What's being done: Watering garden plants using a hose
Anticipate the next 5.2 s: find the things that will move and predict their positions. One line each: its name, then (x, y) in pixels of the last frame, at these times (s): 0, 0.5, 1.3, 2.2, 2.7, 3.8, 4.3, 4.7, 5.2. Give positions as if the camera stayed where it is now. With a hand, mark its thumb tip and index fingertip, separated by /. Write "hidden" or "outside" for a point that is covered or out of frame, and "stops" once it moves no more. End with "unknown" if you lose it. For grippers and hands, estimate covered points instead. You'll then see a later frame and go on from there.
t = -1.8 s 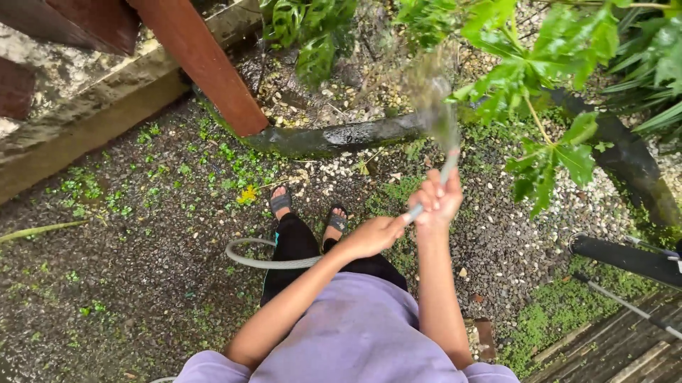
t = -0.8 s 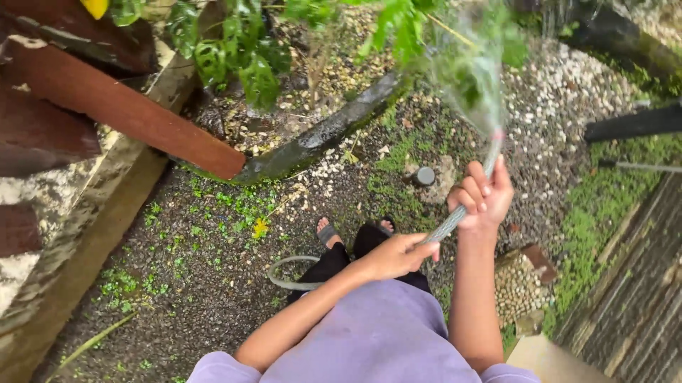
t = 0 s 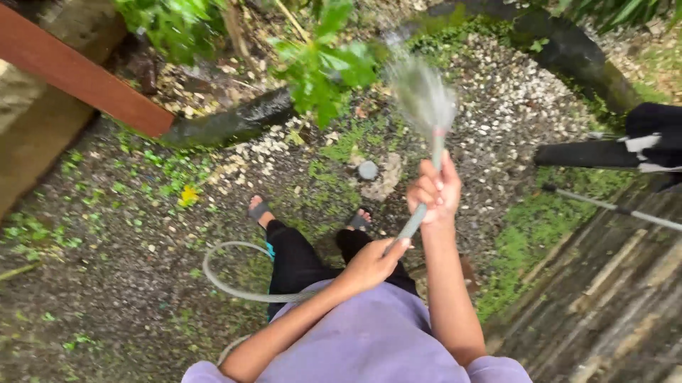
grey garden hose: (411, 226) (449, 187) (452, 13) outside outside outside outside outside outside
left hand: (404, 237)/(402, 260) (434, 212)/(441, 225) (428, 81)/(439, 87) outside outside outside outside outside outside
right hand: (451, 147)/(447, 176) (482, 88)/(475, 98) outside outside outside outside outside outside outside

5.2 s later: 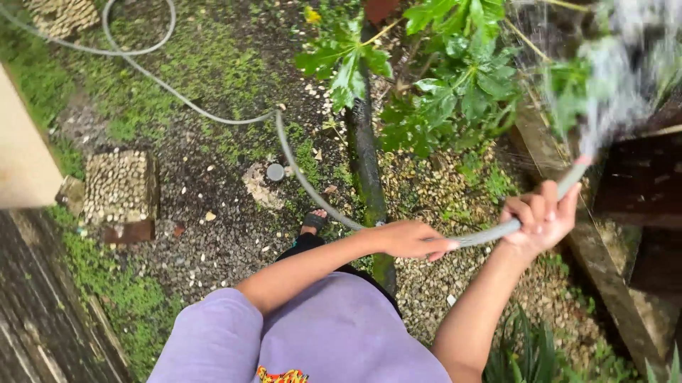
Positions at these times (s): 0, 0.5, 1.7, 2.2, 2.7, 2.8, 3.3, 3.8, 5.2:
grey garden hose: (477, 237) (457, 263) (431, 276) (411, 251) (395, 233) (395, 234) (396, 249) (410, 261) (431, 262)
left hand: (451, 247)/(428, 263) (435, 266)/(401, 278) (402, 279)/(373, 286) (390, 260)/(370, 277) (379, 243)/(364, 263) (381, 245)/(366, 263) (389, 257)/(373, 273) (403, 268)/(387, 282) (421, 279)/(400, 284)
right hand: (579, 187)/(589, 157) (537, 227)/(537, 231) (519, 238)/(518, 223) (482, 190)/(481, 168) (445, 172)/(438, 151) (443, 178)/(436, 160) (437, 204)/(428, 189) (449, 224)/(445, 217) (506, 197)/(504, 166)

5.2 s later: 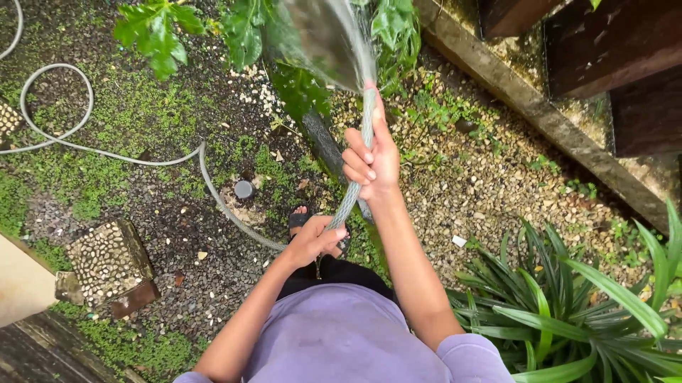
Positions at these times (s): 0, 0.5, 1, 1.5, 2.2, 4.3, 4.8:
grey garden hose: (344, 209) (321, 178) (343, 141) (348, 164) (339, 202) outside (421, 89)
left hand: (349, 229)/(331, 243) (323, 202)/(315, 215) (332, 141)/(314, 176) (335, 165)/(315, 193) (329, 202)/(312, 226) outside/(414, 17) (400, 102)/(377, 124)
right hand: (380, 114)/(369, 85) (365, 63)/(365, 26) (415, 54)/(411, 23) (408, 109)/(402, 85) (389, 156)/(379, 171) unknown

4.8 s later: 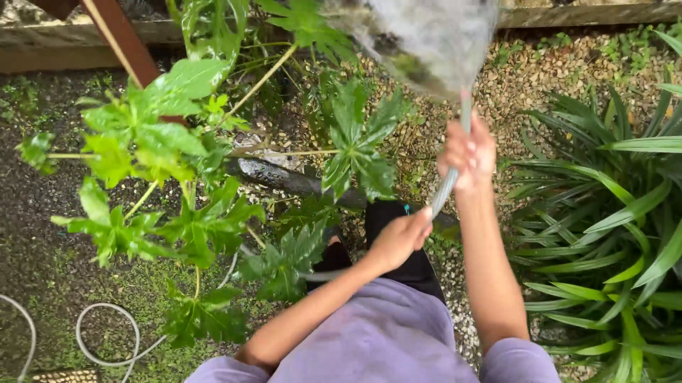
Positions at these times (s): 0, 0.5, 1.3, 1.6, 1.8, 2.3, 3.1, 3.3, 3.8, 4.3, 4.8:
grey garden hose: (441, 195) (473, 150) (559, 38) (495, 66) (484, 76) (514, 78) outside (605, 1) (560, 81) (540, 119) (503, 148)
left hand: (427, 210)/(423, 240) (457, 180)/(462, 200) (569, 80)/(553, 120) (503, 100)/(502, 137) (487, 105)/(488, 125) (502, 101)/(494, 118) (606, 16)/(596, 85) (591, 35)/(586, 97) (549, 104)/(551, 147) (546, 130)/(546, 176) (498, 169)/(509, 203)
right hand: (474, 114)/(466, 96) (499, 57)/(491, 33) outside outside outside outside outside outside outside (539, 31)/(513, 28) (484, 48)/(485, 59)

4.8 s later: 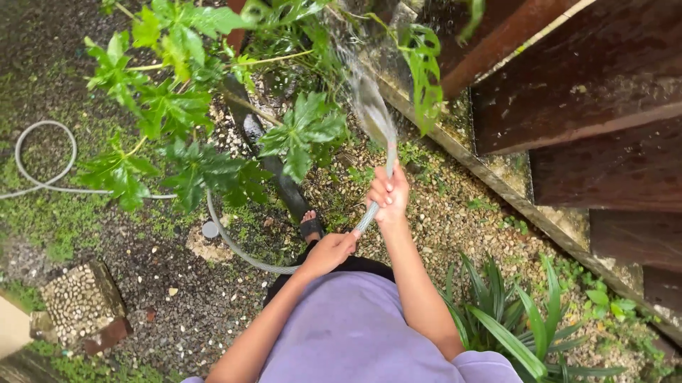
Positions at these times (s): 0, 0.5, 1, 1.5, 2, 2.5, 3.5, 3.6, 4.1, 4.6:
grey garden hose: (365, 219) (348, 210) (309, 233) (323, 239) (371, 238) (394, 218) (470, 89) (485, 77) (450, 116) (418, 194)
left hand: (357, 232)/(345, 255) (342, 223)/(334, 250) (311, 243)/(316, 270) (324, 253)/(325, 279) (364, 251)/(366, 267) (383, 230)/(382, 235) (447, 112)/(415, 143) (459, 101)/(422, 135) (431, 125)/(397, 153) (407, 200)/(379, 223)
right hand: (398, 157)/(389, 161) (369, 138)/(356, 115) (297, 158)/(282, 137) (320, 174)/(305, 157) (387, 185)/(384, 192) (432, 161)/(426, 164) outside outside (544, 46)/(552, 14) (480, 154)/(480, 143)

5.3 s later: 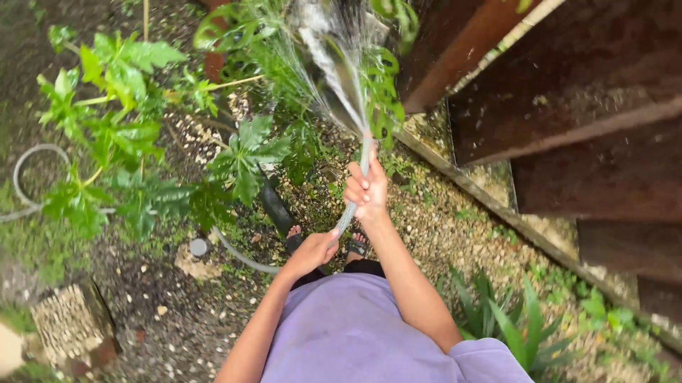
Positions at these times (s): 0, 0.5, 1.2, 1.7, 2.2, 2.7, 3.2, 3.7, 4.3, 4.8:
grey garden hose: (345, 219) (343, 234) (302, 173) (241, 15) (340, 9) (355, 121) (327, 154) (295, 176) (318, 190) (347, 217)
left hand: (339, 227)/(325, 256) (339, 245)/(336, 272) (296, 187)/(289, 222) (228, 54)/(237, 121) (306, 46)/(300, 99) (345, 131)/(332, 172) (314, 161)/(301, 199) (292, 190)/(285, 227) (310, 200)/(298, 235) (337, 222)/(325, 252)
right hand: (372, 154)/(361, 134) (347, 169)/(331, 153) (322, 76)/(309, 46) unknown

